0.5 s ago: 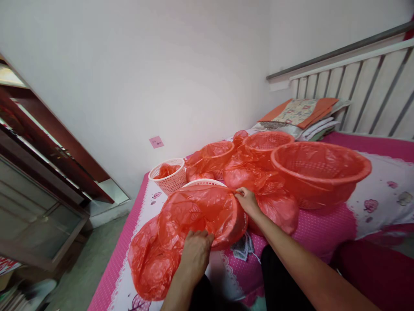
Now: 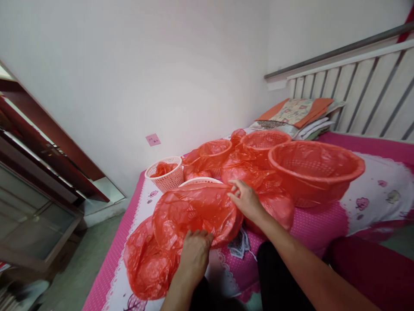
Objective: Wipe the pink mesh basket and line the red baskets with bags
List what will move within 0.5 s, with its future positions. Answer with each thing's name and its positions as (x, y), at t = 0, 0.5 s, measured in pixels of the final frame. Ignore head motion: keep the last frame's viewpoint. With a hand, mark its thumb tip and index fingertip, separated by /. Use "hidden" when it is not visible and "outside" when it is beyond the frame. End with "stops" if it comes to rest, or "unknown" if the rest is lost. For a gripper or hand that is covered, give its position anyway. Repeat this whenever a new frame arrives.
right hand: (230, 193)/(228, 180) (226, 184)/(225, 181)

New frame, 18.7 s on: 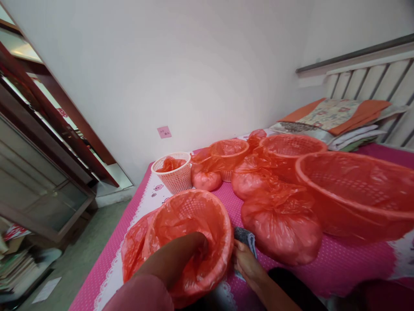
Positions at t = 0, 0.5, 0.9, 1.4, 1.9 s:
large pink mesh basket: (190, 245) (190, 246) (194, 242) (191, 244) (192, 233)
red plastic liner bag: (190, 243) (190, 245) (195, 240) (192, 240) (191, 230)
right hand: (225, 239)/(223, 247) (232, 236)/(233, 233) (237, 232)/(237, 242) (233, 242)/(233, 257) (227, 204)/(224, 208)

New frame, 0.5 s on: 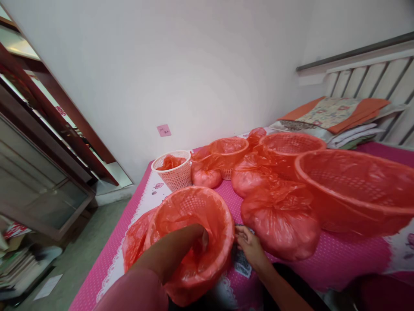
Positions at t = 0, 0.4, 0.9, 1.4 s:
large pink mesh basket: (191, 243) (195, 239) (192, 240) (192, 229)
red plastic liner bag: (191, 241) (195, 237) (192, 236) (191, 226)
right hand: (232, 233)/(232, 230) (236, 228)/(237, 238) (233, 238)/(233, 253) (227, 201)/(224, 205)

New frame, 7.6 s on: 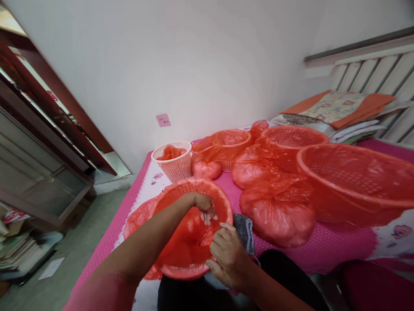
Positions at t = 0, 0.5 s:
left hand: (229, 206)/(227, 207) (155, 209)/(153, 201)
right hand: (206, 255)/(212, 259) (215, 258)/(218, 264)

